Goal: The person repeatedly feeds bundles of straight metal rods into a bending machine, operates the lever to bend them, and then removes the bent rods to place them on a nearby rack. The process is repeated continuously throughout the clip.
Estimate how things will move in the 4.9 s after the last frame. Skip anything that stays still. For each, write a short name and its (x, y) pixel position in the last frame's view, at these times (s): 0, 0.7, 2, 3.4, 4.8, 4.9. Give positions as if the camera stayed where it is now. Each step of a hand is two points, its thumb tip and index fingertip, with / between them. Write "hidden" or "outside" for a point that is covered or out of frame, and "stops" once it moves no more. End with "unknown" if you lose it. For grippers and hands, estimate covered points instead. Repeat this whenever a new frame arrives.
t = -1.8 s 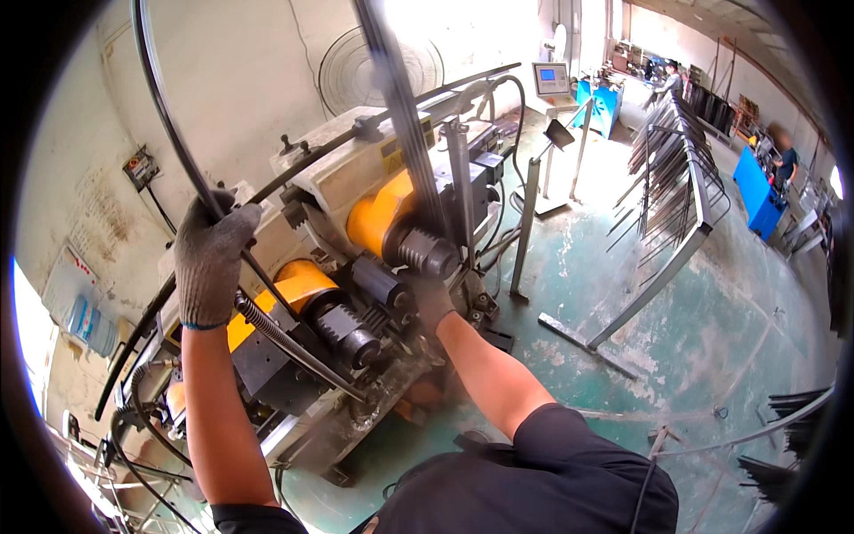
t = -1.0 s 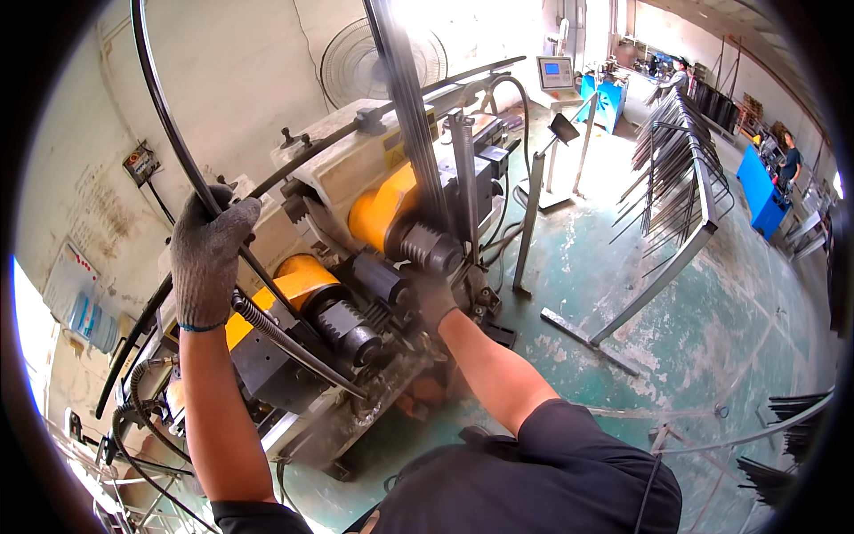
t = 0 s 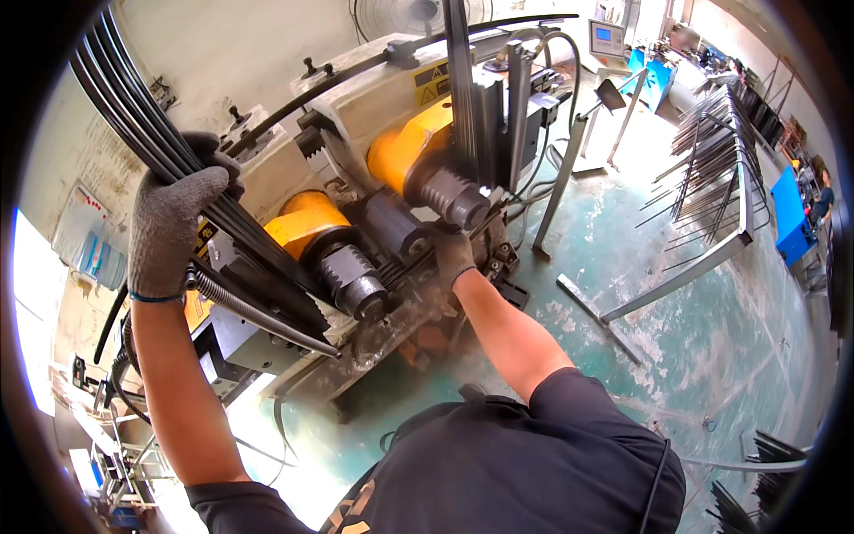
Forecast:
bundle of dark metal rods: (260, 244) (270, 270) (637, 338) hidden hidden hidden
left hand: (213, 173)/(211, 146) (204, 190)/(199, 159) (326, 451)/(331, 435) (548, 481)/(537, 480) outside outside
right hand: (425, 227)/(421, 229) (419, 232)/(420, 230) (644, 277)/(638, 285) (614, 357)/(611, 349) outside outside

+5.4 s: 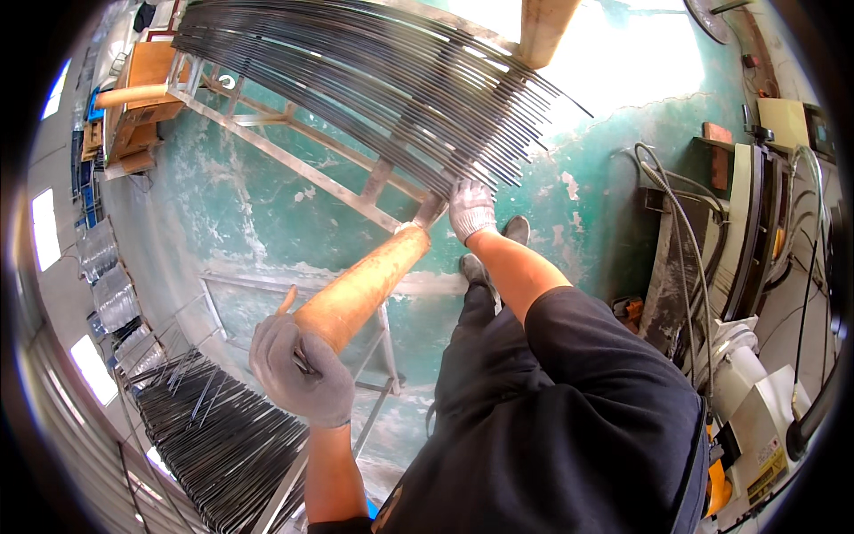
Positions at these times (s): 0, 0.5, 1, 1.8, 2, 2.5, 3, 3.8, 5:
bundle of dark metal rods: hidden (332, 116) (421, 174) (516, 303) (556, 319) (651, 399) (666, 412) (680, 398) (686, 428)
left hand: (298, 334)/(295, 323) (365, 357)/(365, 352) (419, 218)/(439, 220) (440, 258)/(462, 250) (639, 393)/(651, 381) (777, 430)/(784, 422) (792, 342)/(784, 348) (755, 376)/(751, 368) (768, 376)/(762, 379)
right hand: (459, 196)/(461, 186) (476, 233)/(492, 231) (616, 383)/(628, 386) (597, 470)/(606, 471) (583, 467)/(593, 463) (614, 497)/(616, 491) (637, 504)/(639, 501) (650, 507)/(657, 495) (615, 482)/(619, 471)

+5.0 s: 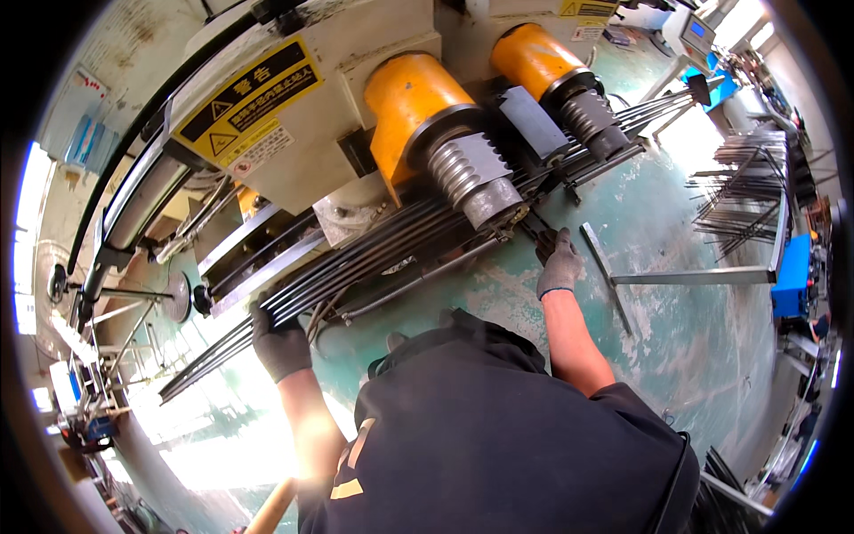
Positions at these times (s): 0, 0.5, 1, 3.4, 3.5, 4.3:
bundle of dark metal rods: (420, 224) (399, 238) (317, 281) (433, 190) (433, 190) (466, 171)
left hand: (249, 308)/(262, 294) (267, 312)/(282, 290) (172, 400)/(178, 376) (324, 345)/(330, 342) (319, 345)/(323, 340) (72, 296)/(92, 233)
right hand: (565, 227)/(551, 229) (517, 233)/(509, 236) (512, 293)/(504, 307) (510, 352)/(517, 355) (508, 347)/(515, 349) (570, 164)/(557, 156)

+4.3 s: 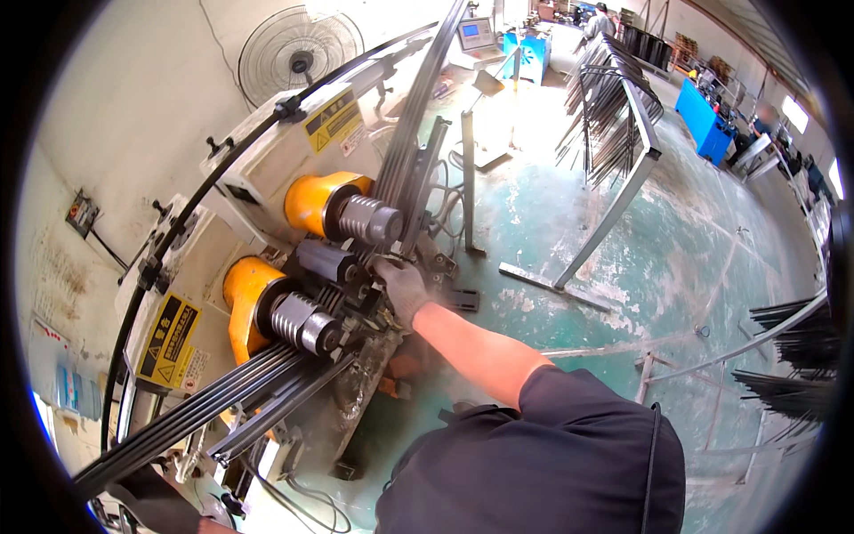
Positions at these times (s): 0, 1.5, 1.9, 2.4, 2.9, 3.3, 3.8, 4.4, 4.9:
bundle of dark metal rods: (340, 310) (311, 296) (310, 294) (325, 302) (346, 305) (345, 314) (339, 319) (494, 335) (666, 228)
left hand: (115, 478)/(115, 445) (157, 215)/(149, 205) (158, 213)/(150, 205) (114, 192)/(118, 190) (134, 245)/(129, 235) (133, 251)/(122, 241) (131, 258)/(120, 252) (309, 485)/(288, 448) (537, 321)/(541, 316)
right hand: (382, 258)/(377, 257) (342, 249)/(343, 241) (342, 250)/(344, 239) (344, 253)/(347, 246) (352, 262)/(350, 262) (350, 263)/(350, 264) (350, 267)/(349, 270) (512, 259)/(512, 259) (668, 144)/(670, 146)

